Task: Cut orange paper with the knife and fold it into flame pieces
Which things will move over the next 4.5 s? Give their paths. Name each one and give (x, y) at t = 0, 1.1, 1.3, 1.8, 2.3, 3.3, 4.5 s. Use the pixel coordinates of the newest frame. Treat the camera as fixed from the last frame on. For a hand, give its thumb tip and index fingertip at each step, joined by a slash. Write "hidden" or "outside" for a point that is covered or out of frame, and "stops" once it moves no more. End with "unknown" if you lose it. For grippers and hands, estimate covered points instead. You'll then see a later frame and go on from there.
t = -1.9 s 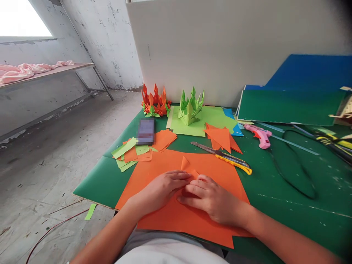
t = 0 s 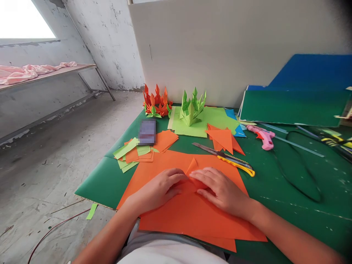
left hand: (182, 187)/(192, 181) (179, 183)/(186, 180) (179, 183)/(184, 181) (181, 182)/(184, 184) (181, 183)/(187, 181) (179, 194)/(193, 194) (177, 188)/(184, 196)
right hand: (199, 189)/(190, 176) (198, 182)/(191, 175) (198, 181)/(190, 180) (199, 181)/(190, 179) (200, 183)/(190, 179) stops

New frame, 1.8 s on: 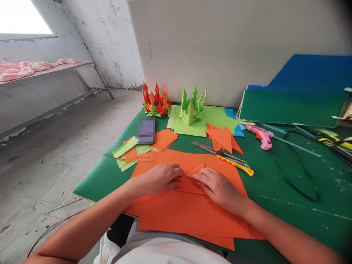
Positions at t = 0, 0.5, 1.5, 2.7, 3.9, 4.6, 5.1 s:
small folded orange paper: (190, 183) (190, 183) (191, 183) (191, 183) (186, 173) stops
yellow utility knife: (225, 156) (225, 156) (225, 156) (225, 156) (221, 155) (222, 165) (220, 169)
left hand: (181, 182)/(183, 183) (181, 182)/(186, 180) (178, 193)/(192, 194) (176, 187)/(184, 195) (178, 182)/(186, 178) (182, 191)/(182, 182) (181, 178)/(194, 176)
right hand: (198, 181)/(189, 179) (200, 182)/(189, 179) (200, 183)/(188, 178) (201, 182)/(188, 179) (219, 160)/(212, 151) (217, 166)/(203, 163) (213, 171)/(199, 171)

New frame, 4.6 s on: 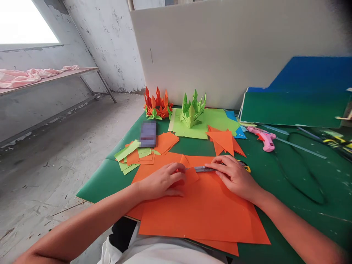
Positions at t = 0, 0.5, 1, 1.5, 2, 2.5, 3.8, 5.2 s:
small folded orange paper: (188, 176) (188, 178) (187, 179) (187, 179) (187, 179) (187, 179) (188, 178) (194, 170)
yellow utility knife: (224, 168) (222, 172) (224, 175) (220, 179) (213, 183) (216, 183) (217, 168) (226, 170)
left hand: (184, 194)/(184, 185) (183, 181)/(195, 179) (182, 180)/(193, 179) (182, 180)/(194, 179) (183, 180)/(195, 179) (181, 179)/(192, 179) (180, 190)/(191, 176) (168, 139)/(169, 133)
right hand: (219, 169)/(205, 165) (215, 173)/(200, 173) (216, 176)/(203, 177) (210, 180)/(196, 180) (206, 185)/(191, 185) (213, 183)/(198, 182) (218, 170)/(209, 164) (207, 171)/(201, 165)

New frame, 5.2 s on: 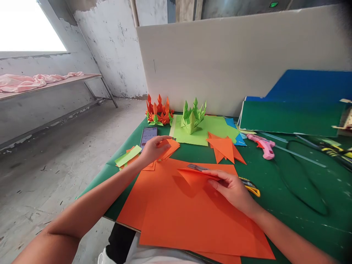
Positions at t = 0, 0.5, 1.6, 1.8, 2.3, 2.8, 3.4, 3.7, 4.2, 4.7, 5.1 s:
small folded orange paper: (195, 177) (196, 182) (193, 196) (194, 198) (193, 194) (193, 197) (192, 201) (192, 204) (190, 202) (186, 205) (186, 204)
left hand: (169, 145)/(171, 139) (179, 142)/(181, 143) (179, 189)/(185, 179) (183, 195)/(186, 180) (198, 234)/(190, 197) (184, 202)/(180, 203) (181, 202)/(185, 196) (181, 201)/(185, 198) (178, 197)/(185, 199) (178, 196)/(183, 196) (181, 219)/(192, 215)
right hand: (208, 179)/(202, 172) (213, 182)/(203, 172) (213, 192)/(196, 187) (210, 202)/(196, 193) (201, 197)/(194, 196) (199, 199)/(208, 207) (201, 196)/(213, 202) (201, 194)/(211, 197) (203, 196)/(197, 189) (199, 217)/(188, 204) (198, 216)/(187, 205)

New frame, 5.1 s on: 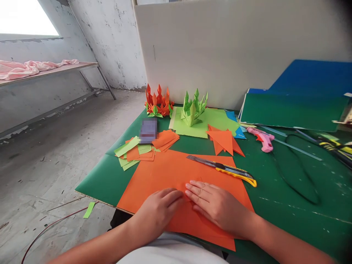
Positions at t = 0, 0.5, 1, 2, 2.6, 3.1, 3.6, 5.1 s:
left hand: (179, 205)/(190, 202) (189, 231)/(191, 204) (188, 228)/(193, 201) (173, 218)/(178, 210) (178, 204)/(178, 194) (177, 202)/(180, 183) (168, 199)/(179, 201) (173, 202)/(182, 199)
right hand: (196, 204)/(185, 193) (196, 204)/(185, 194) (198, 205)/(186, 198) (212, 200)/(211, 204) (200, 197)/(193, 179) (201, 195)/(193, 180) (209, 196)/(198, 196) (207, 199)/(195, 196)

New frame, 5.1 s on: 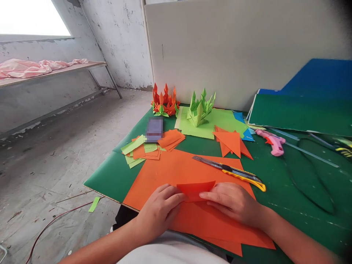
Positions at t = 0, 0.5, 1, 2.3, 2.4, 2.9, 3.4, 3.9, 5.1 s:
left hand: (179, 201)/(188, 199) (181, 200)/(187, 201) (179, 196)/(186, 197) (150, 124)/(155, 119) (149, 124)/(154, 117) (181, 202)/(189, 207) (188, 217)/(196, 207) (190, 217)/(195, 206) (182, 215)/(188, 204)

